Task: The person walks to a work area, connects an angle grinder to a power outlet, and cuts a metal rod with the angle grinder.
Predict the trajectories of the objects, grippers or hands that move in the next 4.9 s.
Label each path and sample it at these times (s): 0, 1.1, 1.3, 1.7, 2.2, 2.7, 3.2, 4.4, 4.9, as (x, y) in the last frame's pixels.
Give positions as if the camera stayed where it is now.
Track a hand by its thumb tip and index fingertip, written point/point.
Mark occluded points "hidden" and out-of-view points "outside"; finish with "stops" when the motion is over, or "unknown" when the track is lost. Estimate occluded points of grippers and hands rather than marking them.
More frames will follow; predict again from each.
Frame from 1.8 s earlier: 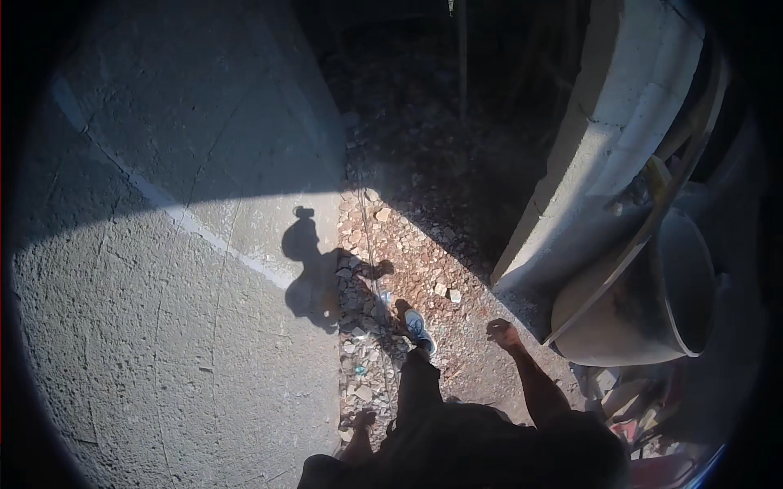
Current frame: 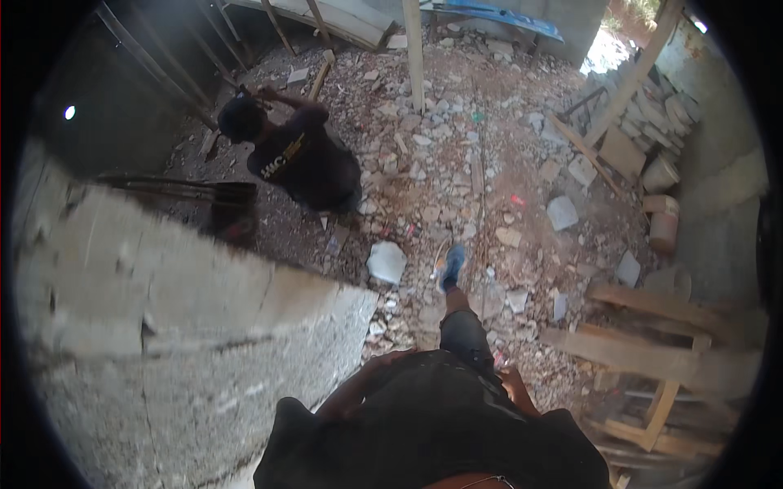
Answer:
black and orange tape measure: hidden hidden hidden hidden hidden hidden hidden (422, 90) (427, 126)
left hand: (481, 319)/(481, 326) outside outside outside (381, 64)/(380, 77) (412, 92)/(408, 106) (419, 88)/(416, 101) (537, 116)/(540, 118) (498, 170)/(495, 179)
right hand: (493, 372)/(495, 374) (448, 113)/(451, 117) (424, 93)/(427, 97) (399, 71)/(400, 73) (389, 86)/(392, 87) (376, 128)/(370, 129) (391, 127)/(383, 126) (430, 87)/(415, 94) (438, 123)/(422, 134)

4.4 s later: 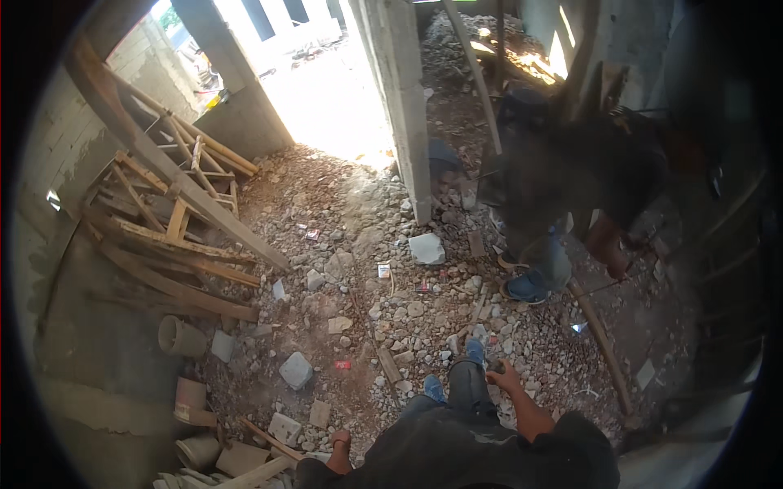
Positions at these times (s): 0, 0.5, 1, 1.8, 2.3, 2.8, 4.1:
black and orange tape measure: (495, 367) (457, 318) (366, 193) (361, 153) (334, 83) (343, 86) (334, 59)
left hand: (352, 430)/(349, 432) (361, 296)/(362, 294) (293, 310)/(293, 311) (284, 115)/(285, 117) (297, 129)/(299, 132) (298, 76)/(298, 78) (291, 17)/(294, 16)
right hand: (488, 373)/(500, 359) (446, 322)/(459, 314) (359, 198)/(366, 194) (359, 148)/(363, 149) (332, 85)/(335, 84) (342, 86)/(345, 87) (335, 57)/(335, 59)

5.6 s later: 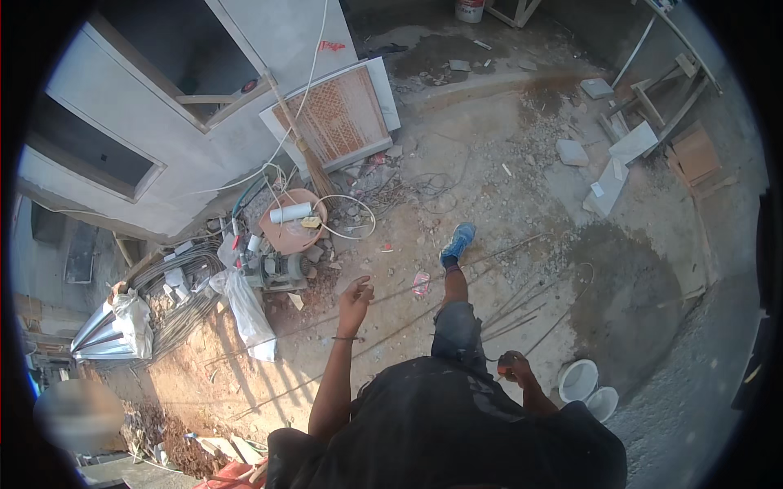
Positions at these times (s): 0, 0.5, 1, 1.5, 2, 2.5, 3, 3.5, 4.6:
black and orange tape measure: (507, 363) (502, 128) (446, 28) (399, 18) outside (394, 6) (393, 18) (392, 16) (411, 10)
black angle grinder: hidden hidden hidden hidden (328, 65) (328, 65) (328, 65) (335, 89) (361, 8)
left hand: (372, 288)/(371, 277) (441, 137)/(439, 140) (444, 27)/(451, 30) (394, 13)/(398, 19) outside (398, 0)/(391, 10) (394, 15)/(389, 24) (391, 11)/(390, 21) (408, 7)/(409, 11)
right hand: (503, 357)/(502, 353) (499, 134)/(499, 123) (448, 28)/(444, 18) (432, 5)/(432, 7) outside (339, 23)/(334, 27) (336, 73)/(330, 77) (338, 94)/(337, 98) (374, 5)/(369, 6)

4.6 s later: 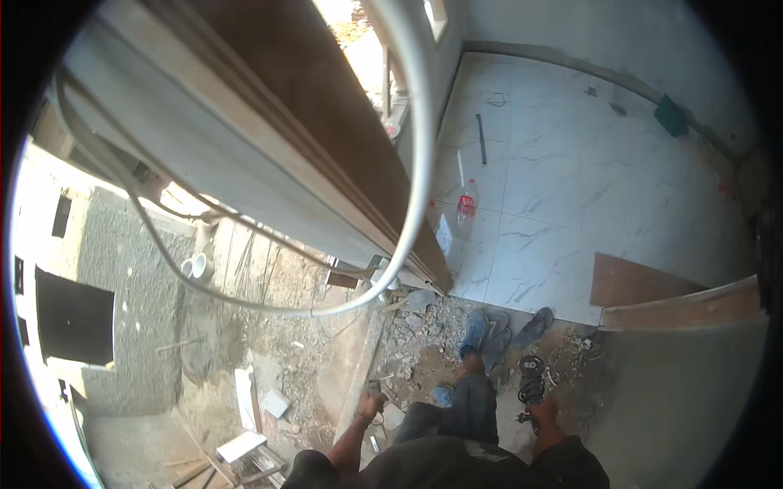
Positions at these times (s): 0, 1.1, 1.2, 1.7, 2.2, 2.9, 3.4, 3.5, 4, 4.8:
black and orange tape measure: (373, 390) (305, 410) (299, 402) (264, 355) (234, 292) (225, 263) (218, 264) (221, 266) (231, 263) (260, 233)
black angle grinder: (531, 381) (450, 348) (445, 346) (364, 321) (329, 280) (286, 223) (282, 234) (283, 232) (295, 209) (324, 211)
left hand: (384, 396)/(383, 394) (299, 401)/(305, 404) (294, 394)/(300, 396) (259, 345)/(263, 349) (231, 285)/(233, 288) (223, 258)/(224, 259) (218, 258)/(220, 258) (220, 261)/(222, 261) (237, 259)/(238, 260) (259, 237)/(260, 229)
right hand: (528, 410)/(542, 405) (468, 373)/(482, 365) (462, 372)/(477, 365) (413, 372)/(420, 369) (356, 334)/(366, 334) (277, 235)/(287, 240) (270, 241)/(279, 245) (268, 238)/(279, 242) (286, 211)/(294, 207) (323, 217)/(326, 214)

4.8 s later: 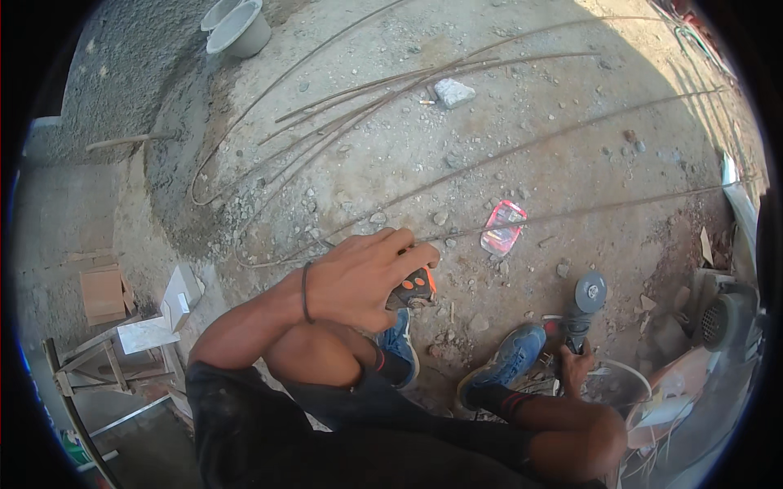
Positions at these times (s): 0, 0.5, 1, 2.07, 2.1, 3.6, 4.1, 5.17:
black and orange tape measure: (414, 286) (480, 410) (471, 213) (509, 271) (510, 270) (388, 212) (512, 250) hidden
white square concrete block: (210, 360) (210, 360) (210, 360) (210, 360) (210, 360) (213, 355) (223, 345) (422, 153)
left hand: (389, 304)/(431, 262) (453, 394)/(507, 397) (470, 293)/(391, 154) (299, 368)/(310, 355) (292, 361)/(302, 348) (214, 363)/(225, 361) (219, 354)/(228, 352) (330, 213)/(329, 188)
right hand: (567, 348)/(575, 338) (587, 326)/(604, 307) (560, 314)/(512, 188) (502, 283)/(502, 275) (502, 281)/(500, 272) (371, 198)/(382, 197) (484, 219)/(504, 225) (515, 340)/(523, 337)

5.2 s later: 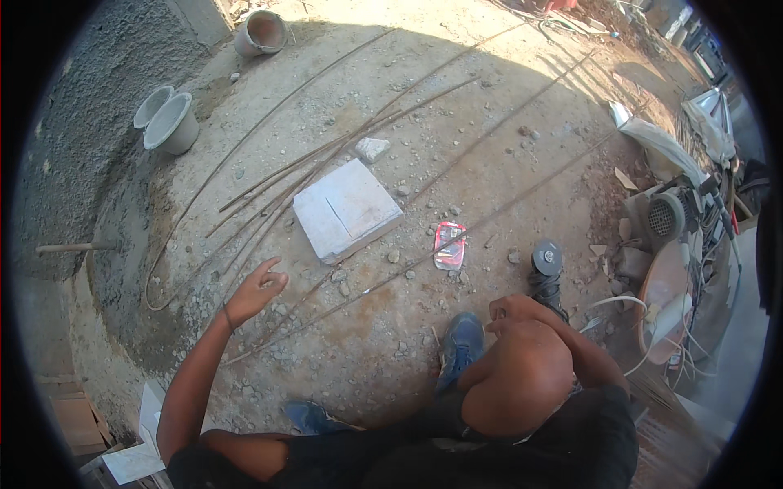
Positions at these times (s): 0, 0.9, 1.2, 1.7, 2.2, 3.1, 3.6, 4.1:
long U-bent metal rod: (450, 242) (414, 270) (387, 278) (413, 248) (460, 198) (393, 210) (406, 223) (387, 228)
left hand: (285, 279)/(275, 262) (273, 362)/(256, 370) (181, 342)/(183, 356) (170, 344)/(180, 350) (165, 308)/(174, 311) (272, 233)/(274, 236) (289, 249)/(294, 252) (285, 254)/(290, 255)
right hand: (494, 328)/(500, 323) (438, 269)/(427, 262) (420, 267)/(414, 262) (431, 246)/(421, 240) (485, 192)/(470, 184) (392, 242)/(397, 206) (398, 235)/(406, 212) (395, 302)/(397, 291)

